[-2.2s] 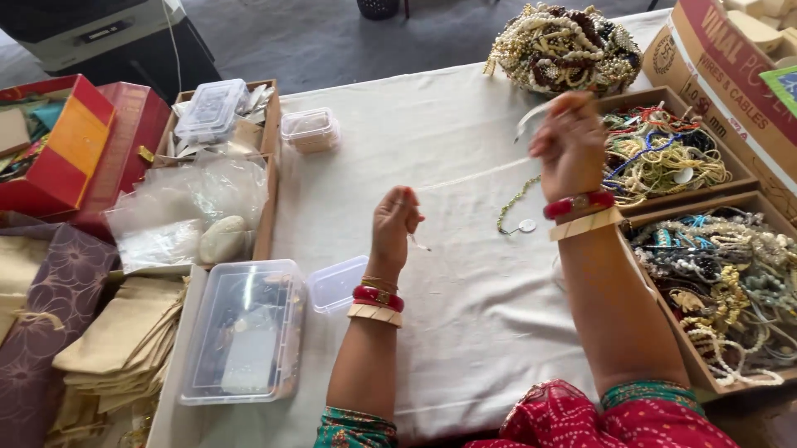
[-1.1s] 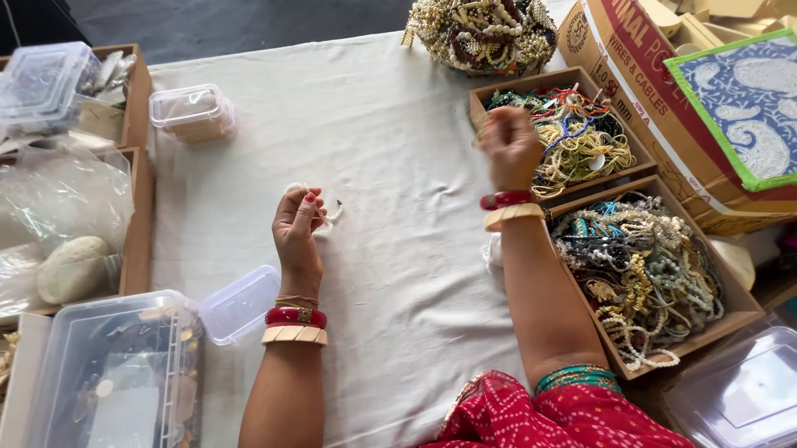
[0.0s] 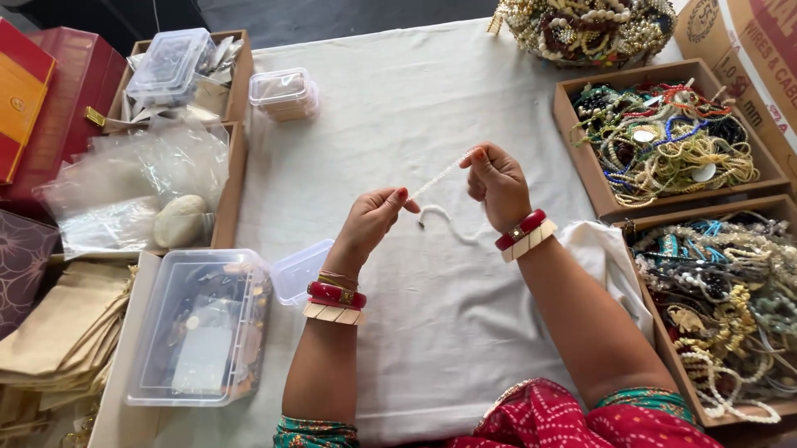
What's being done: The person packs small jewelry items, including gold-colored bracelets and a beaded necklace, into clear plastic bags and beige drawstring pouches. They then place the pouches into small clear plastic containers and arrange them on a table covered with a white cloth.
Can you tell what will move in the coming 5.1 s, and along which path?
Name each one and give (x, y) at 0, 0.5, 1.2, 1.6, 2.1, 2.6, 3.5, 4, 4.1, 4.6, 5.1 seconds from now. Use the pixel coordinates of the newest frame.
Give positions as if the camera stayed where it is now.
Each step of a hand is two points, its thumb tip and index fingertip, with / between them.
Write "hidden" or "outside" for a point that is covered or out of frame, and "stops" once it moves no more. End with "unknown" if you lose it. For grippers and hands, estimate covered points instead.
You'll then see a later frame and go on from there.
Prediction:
white bead necklace: (443, 199) (409, 205) (421, 201) (424, 199) (417, 204) (419, 208) (426, 208) stops
left hand: (400, 186)/(411, 202) (384, 196)/(387, 167) (411, 193)/(415, 185) (421, 195)/(420, 191) (423, 199)/(417, 181) (430, 199)/(422, 183) (432, 199)/(424, 180) stops
right hand: (474, 149)/(462, 167) (420, 218)/(413, 218) (430, 195)/(427, 176) (430, 193)/(429, 183) (434, 199)/(434, 185) (434, 196)/(438, 192) (439, 189)/(442, 199) (443, 192)/(443, 200) stops

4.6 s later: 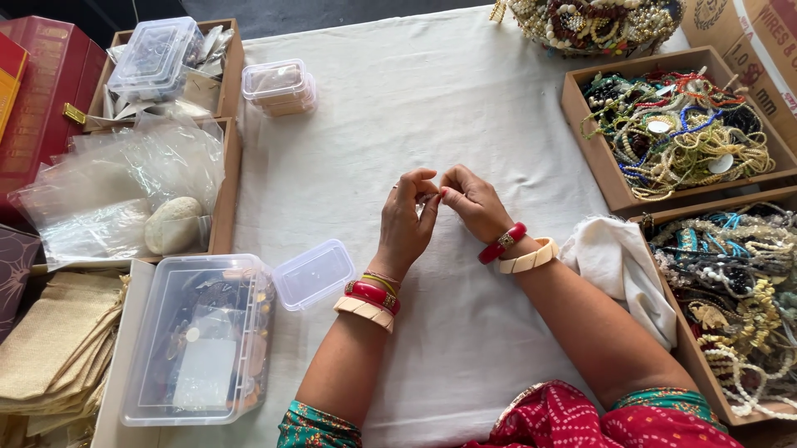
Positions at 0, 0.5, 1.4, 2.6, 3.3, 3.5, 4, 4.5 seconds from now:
white bead necklace: (425, 208) (428, 208) (459, 189) (435, 186) (426, 184) (420, 180) (423, 185) (424, 199)
left hand: (437, 194)/(431, 173) (434, 189)/(426, 170) (436, 186)/(429, 178) (426, 181)/(431, 188) (423, 179)/(429, 186) (412, 169)/(420, 179) (418, 174)/(416, 176) (400, 180)/(396, 172)
right hand: (444, 185)/(445, 197) (443, 191)/(443, 193) (468, 160)/(465, 162) (438, 173)/(446, 180) (435, 173)/(437, 169) (436, 171)/(424, 167) (431, 178)/(425, 184) (435, 190)/(434, 164)

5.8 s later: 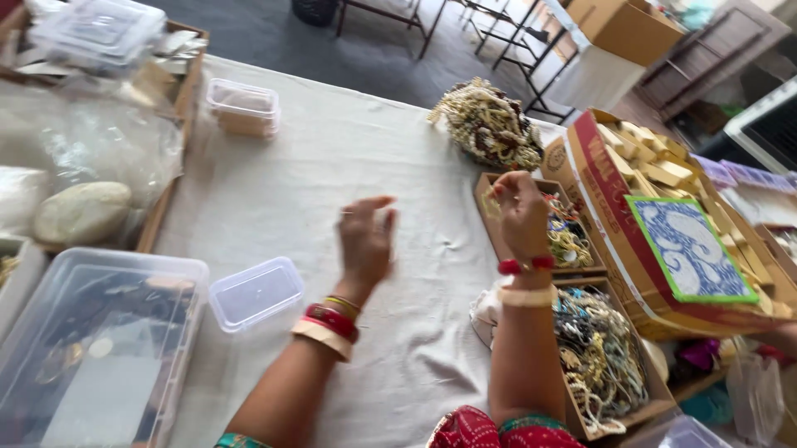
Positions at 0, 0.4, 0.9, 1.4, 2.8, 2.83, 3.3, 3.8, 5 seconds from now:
light green bead necklace: (501, 199) (459, 227) (502, 216) (444, 205) (415, 240) (412, 243) (402, 267) (411, 272) (415, 264)
left hand: (389, 211)/(384, 206) (441, 243)/(440, 232) (421, 237)/(432, 246) (331, 166)/(341, 164) (397, 202)/(406, 194) (398, 203)/(407, 194) (409, 213)/(408, 198) (412, 216)/(409, 198) (419, 221)/(416, 205)
right hand: (498, 185)/(498, 188) (507, 192)/(498, 187) (608, 181)/(605, 178) (521, 236)/(515, 224) (452, 211)/(447, 202) (450, 211)/(444, 202) (429, 217)/(433, 205) (429, 216)/(434, 202) (428, 208)/(427, 211)

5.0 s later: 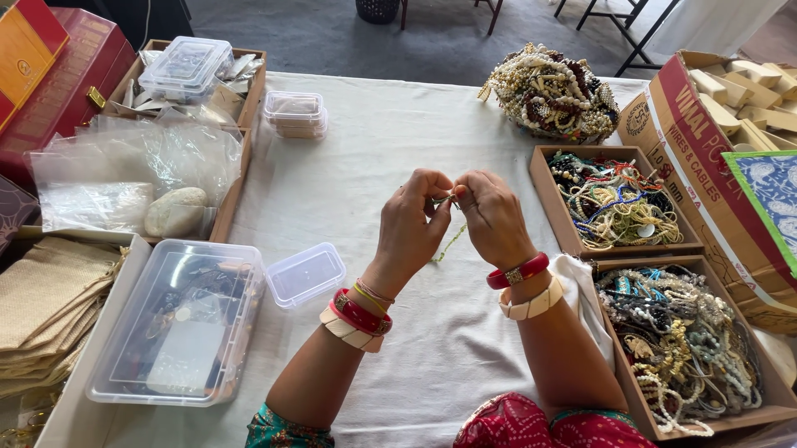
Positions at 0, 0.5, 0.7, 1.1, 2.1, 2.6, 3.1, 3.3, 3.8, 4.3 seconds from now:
light green bead necklace: (448, 244) (443, 248) (451, 243) (438, 285) (435, 273) (456, 257) (451, 260) (452, 259) (454, 265) (456, 266)
left hand: (448, 200)/(442, 184) (440, 197)/(439, 173) (442, 198)/(444, 176) (434, 181)/(438, 174) (437, 194)/(441, 186) (454, 222)/(455, 211) (453, 220)/(453, 212) (453, 222)/(452, 213) (459, 224)/(459, 215) (459, 225)/(458, 213)
right hand: (456, 187)/(457, 189) (455, 190)/(453, 191) (457, 185)/(450, 194) (443, 208)/(435, 201) (462, 247)/(463, 243) (469, 222)/(467, 214) (463, 226)/(463, 219) (462, 225)/(462, 220) (469, 214)/(465, 224) (476, 212)/(464, 229)

